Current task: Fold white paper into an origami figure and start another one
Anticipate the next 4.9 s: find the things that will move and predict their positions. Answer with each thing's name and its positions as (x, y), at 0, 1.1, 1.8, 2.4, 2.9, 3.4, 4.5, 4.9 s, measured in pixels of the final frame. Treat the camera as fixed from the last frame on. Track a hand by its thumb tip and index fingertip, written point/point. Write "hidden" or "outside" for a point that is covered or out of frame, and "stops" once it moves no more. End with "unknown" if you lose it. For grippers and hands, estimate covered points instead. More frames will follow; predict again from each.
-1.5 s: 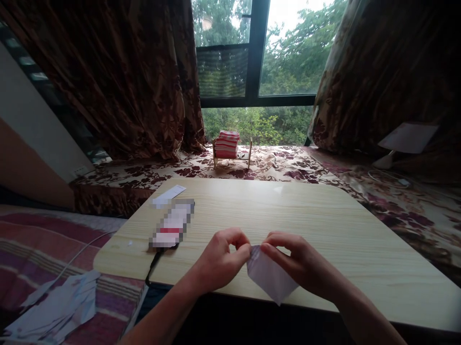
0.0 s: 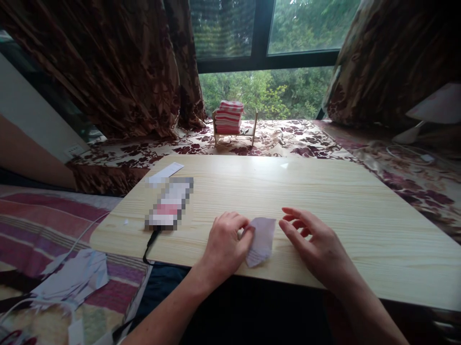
white folded origami paper: (260, 241) (272, 224) (265, 218) (262, 225) (260, 227) (258, 231) stops
left hand: (252, 228)/(252, 234) (271, 233)/(275, 240) (264, 210)/(263, 220) (260, 215)/(259, 225) (246, 217)/(246, 211) (261, 250)/(264, 240) (262, 251)/(261, 233) (261, 249)/(260, 232)
right hand: (278, 223)/(276, 212) (278, 221)/(272, 221) (268, 232)/(268, 245) (273, 223)/(269, 222) (271, 229)/(267, 228) (278, 233)/(268, 232) (276, 230)/(262, 233) (266, 237)/(261, 236)

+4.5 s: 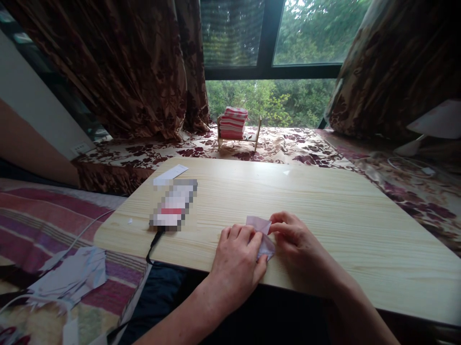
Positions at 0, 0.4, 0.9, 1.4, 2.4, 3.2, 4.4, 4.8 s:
white folded origami paper: (262, 236) (260, 236) (252, 240) (254, 240) (257, 248) stops
left hand: (265, 256)/(265, 238) (264, 255)/(264, 237) (241, 235)/(237, 224) (244, 235)/(244, 232) (247, 240)/(251, 242) (246, 241)/(252, 242) (251, 247)/(254, 246) (250, 241)/(251, 246)
right hand: (280, 236)/(265, 238) (269, 242)/(264, 241) (266, 240)/(261, 238) (262, 238)/(261, 241) (262, 240)/(260, 244) (261, 245)/(258, 249) (272, 253)/(257, 251) (273, 251)/(257, 251)

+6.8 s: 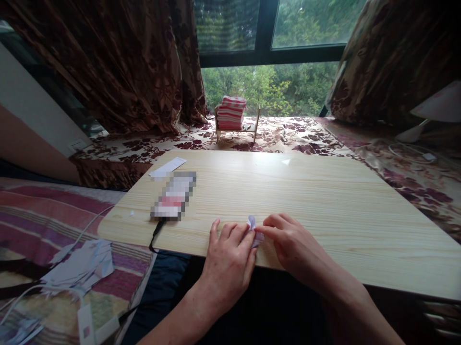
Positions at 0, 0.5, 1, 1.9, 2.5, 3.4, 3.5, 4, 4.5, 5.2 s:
left hand: (254, 248)/(260, 234) (255, 247)/(259, 231) (255, 248)/(258, 231) (252, 250)/(257, 230) (254, 248)/(257, 230) (255, 248)/(257, 232) (255, 248)/(257, 234) (253, 251)/(256, 233) (246, 229)/(250, 226) (243, 229)/(248, 228)
right hand: (276, 235)/(254, 234) (275, 231)/(249, 222) (271, 230)/(250, 223) (268, 231)/(250, 227) (274, 234)/(255, 227) (268, 232)/(254, 221) (263, 229)/(258, 219) (260, 227)/(253, 228) (258, 228)/(252, 230) (262, 236)/(252, 232)

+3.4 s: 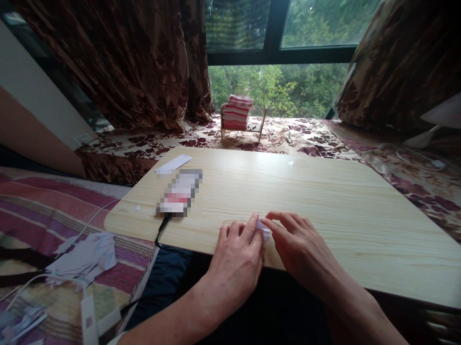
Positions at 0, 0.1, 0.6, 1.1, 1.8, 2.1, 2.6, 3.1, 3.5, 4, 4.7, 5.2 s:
white folded origami paper: (262, 229) (262, 229) (255, 227) (255, 232) (254, 233) (255, 232) (255, 230) (262, 230) (264, 239) (268, 222) (264, 233) (272, 228)
left hand: (262, 248)/(263, 232) (262, 248)/(263, 234) (259, 251)/(263, 232) (252, 228)/(256, 226) (249, 228)/(254, 227) (250, 222)/(244, 224) (253, 227)/(253, 223) (260, 227)/(265, 230) (260, 223)/(262, 230) (261, 215)/(260, 215) (260, 214)/(259, 224) (266, 225)/(270, 241)
right hand: (275, 232)/(261, 221) (270, 229)/(265, 219) (266, 227)/(259, 227) (264, 227)/(258, 229) (268, 236)/(258, 231) (262, 225)/(260, 230) (263, 223)/(263, 228) (268, 226)/(267, 230) (273, 215)/(269, 230) (274, 221)/(273, 227) (268, 221)/(266, 233) (271, 218)/(269, 228)

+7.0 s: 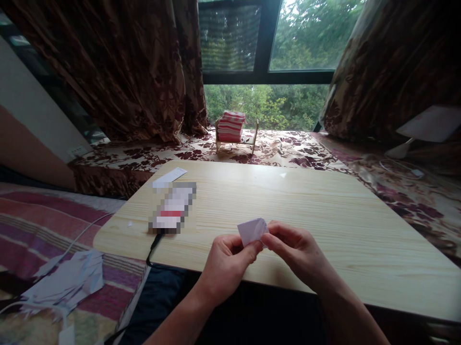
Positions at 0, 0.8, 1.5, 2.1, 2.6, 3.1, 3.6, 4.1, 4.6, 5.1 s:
white folded origami paper: (253, 232) (255, 234) (253, 240) (253, 237) (259, 242) (256, 242) (255, 247) (253, 248) (252, 261) (259, 262)
left hand: (264, 242)/(258, 260) (262, 241)/(261, 253) (259, 245)/(259, 258) (259, 243)/(258, 261) (253, 236)/(257, 240) (253, 236)/(259, 234) (253, 239)/(261, 241) (249, 236)/(255, 252) (253, 238)/(252, 256) (266, 247)/(270, 260)
right hand: (263, 233)/(262, 241) (271, 234)/(275, 255) (255, 227)/(254, 237) (261, 232)/(259, 243) (261, 229)/(259, 237) (266, 236)/(265, 231) (261, 240)/(260, 240) (264, 242)/(257, 239) (271, 243)/(258, 236) (275, 261)/(266, 256)

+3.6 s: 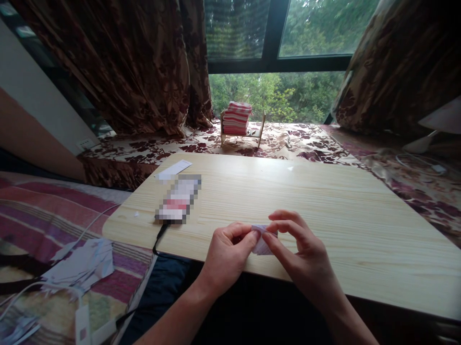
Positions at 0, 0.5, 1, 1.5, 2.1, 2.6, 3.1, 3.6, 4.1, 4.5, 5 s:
white folded origami paper: (263, 241) (261, 241) (260, 254) (266, 256) (266, 248) stops
left hand: (260, 232)/(270, 234) (257, 229)/(263, 245) (261, 231)/(259, 249) (274, 241)/(277, 254) (261, 251)/(270, 244) (262, 253)/(268, 244) (262, 254)/(268, 245) (263, 253)/(268, 243) (263, 255)/(271, 250) (262, 255)/(271, 250) (265, 259)/(270, 253)
right hand: (269, 234)/(268, 233) (272, 235)/(265, 232) (280, 237)/(266, 229) (283, 256)/(274, 250) (277, 253)/(271, 256) (275, 251)/(274, 260) (276, 245)/(279, 258) (275, 245)/(281, 257) (278, 246)/(281, 256) (291, 258)/(271, 245) (290, 268)/(270, 248)

